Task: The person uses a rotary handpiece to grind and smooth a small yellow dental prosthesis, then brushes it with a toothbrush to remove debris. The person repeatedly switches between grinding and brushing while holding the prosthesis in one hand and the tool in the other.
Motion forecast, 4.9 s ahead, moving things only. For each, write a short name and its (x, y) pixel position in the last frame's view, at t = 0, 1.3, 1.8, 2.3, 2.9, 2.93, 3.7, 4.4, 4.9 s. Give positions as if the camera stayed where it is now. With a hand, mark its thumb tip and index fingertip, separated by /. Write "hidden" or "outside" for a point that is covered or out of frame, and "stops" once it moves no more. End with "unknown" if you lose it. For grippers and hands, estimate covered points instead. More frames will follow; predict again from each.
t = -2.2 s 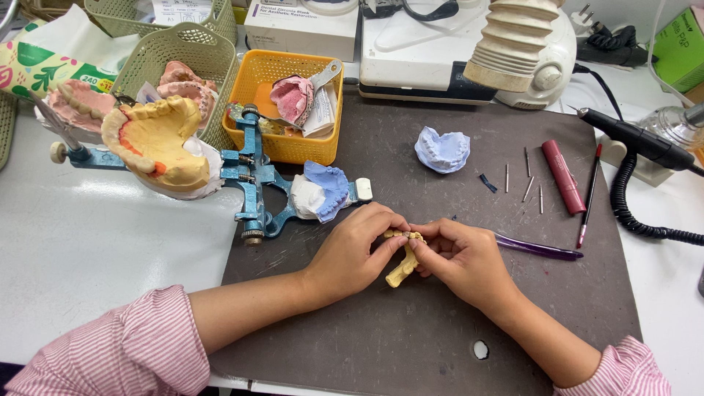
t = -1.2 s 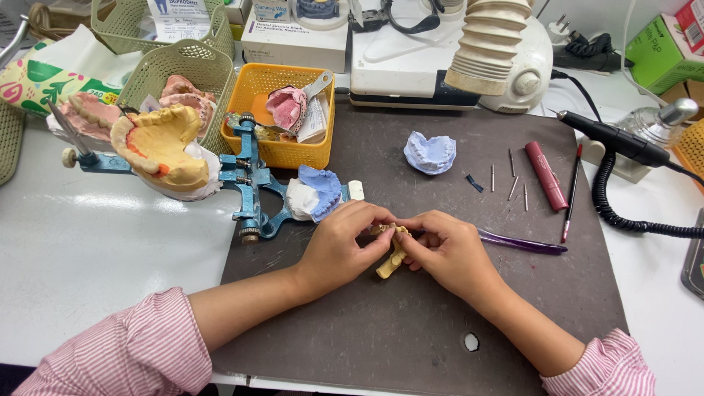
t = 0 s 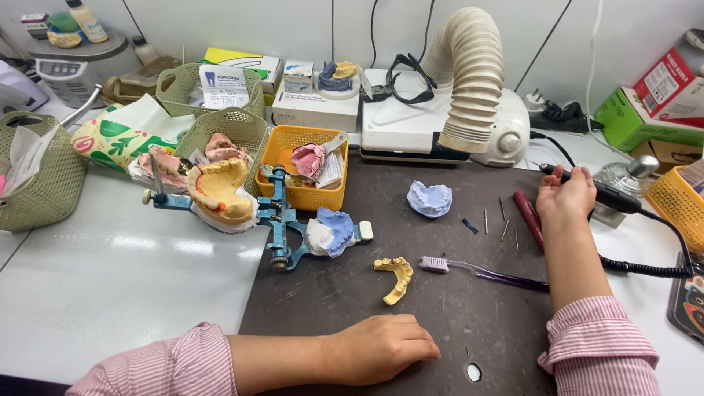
black rotary handpiece: (594, 190) (527, 287) (481, 311) (480, 312) (482, 310) (482, 311) (464, 310) (453, 318) (451, 315)
left hand: (418, 361)/(434, 357) (393, 293)/(406, 283) (392, 298)/(402, 288) (392, 301)/(397, 293) stops
right hand: (578, 167)/(586, 165) (497, 292)/(482, 267) (442, 324)/(447, 303) (437, 325)/(440, 307) (439, 324)/(442, 306) (440, 324)/(442, 306) (432, 323)/(441, 302) (424, 328)/(435, 309) (423, 324)/(432, 306)

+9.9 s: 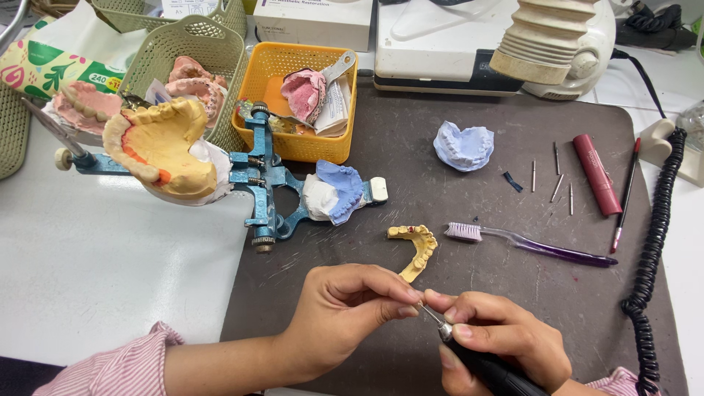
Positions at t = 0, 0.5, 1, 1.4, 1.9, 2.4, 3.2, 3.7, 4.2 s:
black rotary handpiece: (497, 373) (497, 373) (495, 373) (492, 373) (491, 373) (491, 373) (561, 363) (570, 345) (552, 365)
right hand: (440, 345)/(459, 324) (441, 344)/(460, 323) (441, 347)/(460, 326) (441, 347)/(460, 327) (440, 343)/(461, 329) (439, 344)/(461, 330) (480, 336)/(482, 308) (474, 326)/(470, 301) (461, 341)/(466, 315)

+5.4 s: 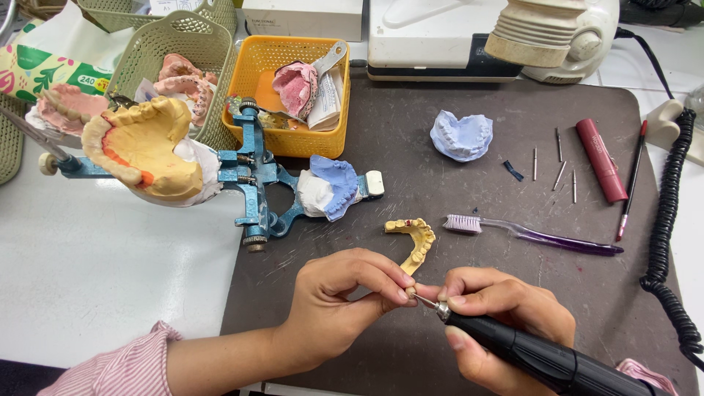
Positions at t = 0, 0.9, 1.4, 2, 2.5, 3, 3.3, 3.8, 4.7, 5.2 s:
left hand: (403, 301)/(399, 300) (403, 298)/(401, 295) (403, 298)/(401, 295) (403, 299)/(401, 296) (403, 299)/(401, 296) (402, 298)/(400, 295) (404, 296)/(400, 295) (402, 298)/(400, 295) (403, 297)/(400, 293) (403, 295)/(399, 267)

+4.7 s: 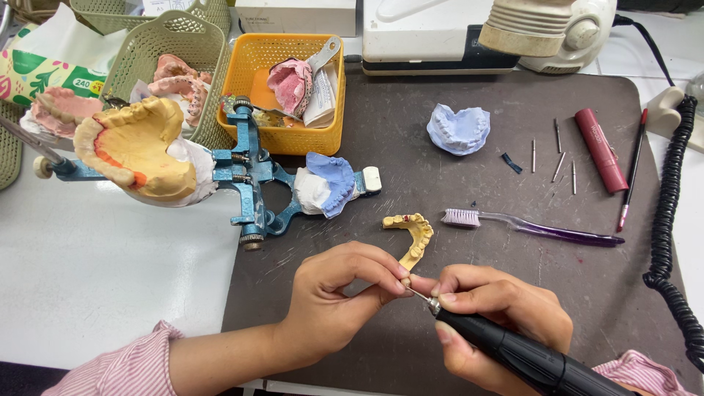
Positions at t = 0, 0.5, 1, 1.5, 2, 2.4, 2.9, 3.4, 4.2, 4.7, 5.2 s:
black rotary handpiece: (529, 356) (539, 346) (531, 352) (530, 352) (535, 350) (535, 348) (538, 348) (544, 346) stops
left hand: (400, 292)/(397, 288) (401, 290)/(397, 263) (399, 287)/(397, 260) (402, 293)/(400, 266) (401, 288)/(410, 268) (402, 289)/(411, 270) (402, 290)/(409, 273) (400, 287)/(400, 277) (400, 285)/(399, 270) unknown
right hand: (442, 324)/(451, 299) (449, 316)/(452, 288) (441, 321)/(451, 297) (441, 318)/(451, 294) (447, 318)/(455, 291) (449, 319)/(454, 291) (449, 319)/(454, 293) (454, 315)/(460, 288) stops

